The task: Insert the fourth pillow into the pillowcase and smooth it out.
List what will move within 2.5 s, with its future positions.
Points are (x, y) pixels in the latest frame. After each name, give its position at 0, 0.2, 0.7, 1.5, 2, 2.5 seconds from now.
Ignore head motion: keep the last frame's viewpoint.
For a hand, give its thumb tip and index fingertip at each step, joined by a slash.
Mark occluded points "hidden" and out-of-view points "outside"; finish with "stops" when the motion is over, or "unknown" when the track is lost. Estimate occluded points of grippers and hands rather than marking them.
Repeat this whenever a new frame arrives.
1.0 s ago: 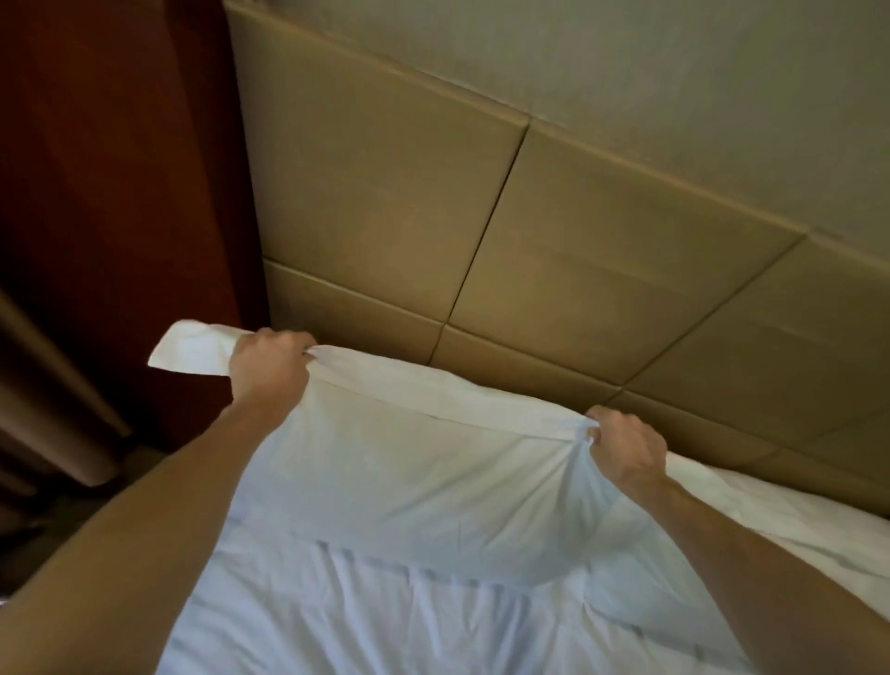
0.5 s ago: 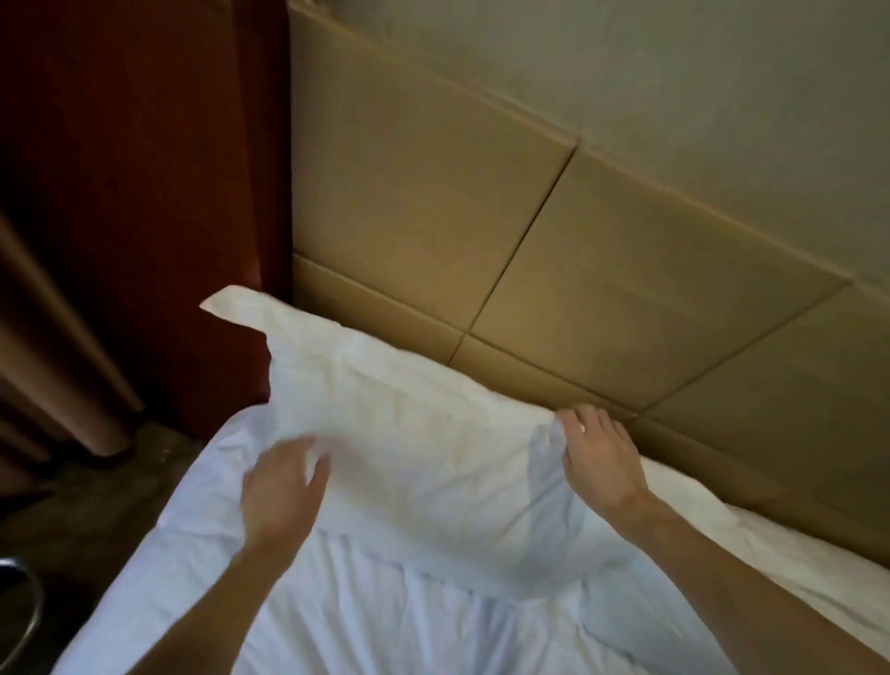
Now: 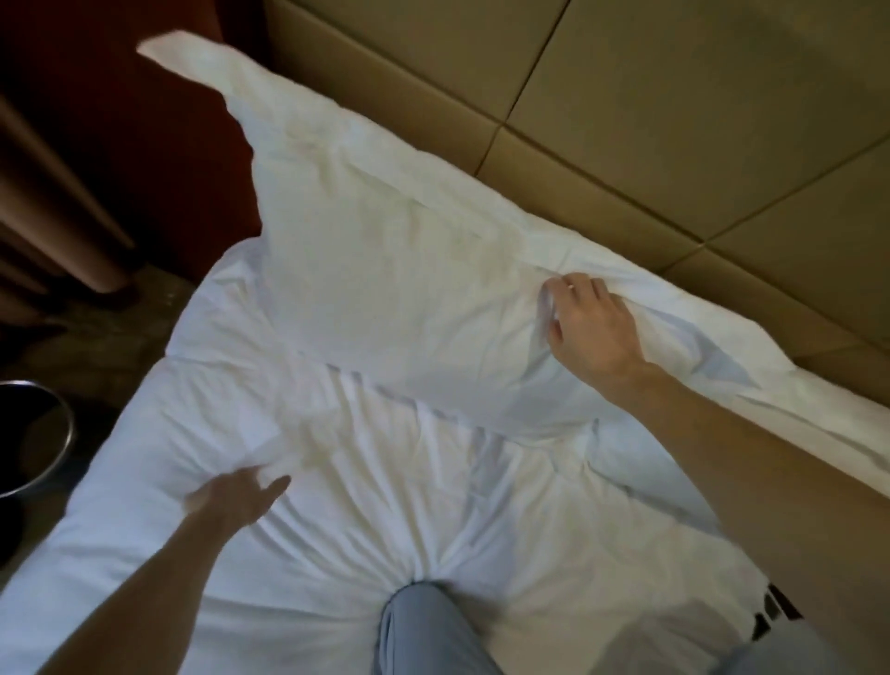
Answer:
white pillow in pillowcase: (417, 278) (425, 273) (472, 288) (586, 306) (655, 324) (622, 358)
left hand: (288, 469)/(262, 466) (317, 416)/(290, 417) (532, 293)/(462, 259) (629, 306)/(577, 285) (656, 360)/(614, 330) (561, 537)/(507, 505)
right hand: (558, 320)/(558, 291) (563, 309)/(561, 287) (635, 280)/(633, 264) (732, 290)/(714, 280) (733, 324)/(708, 315) (621, 460)/(595, 445)

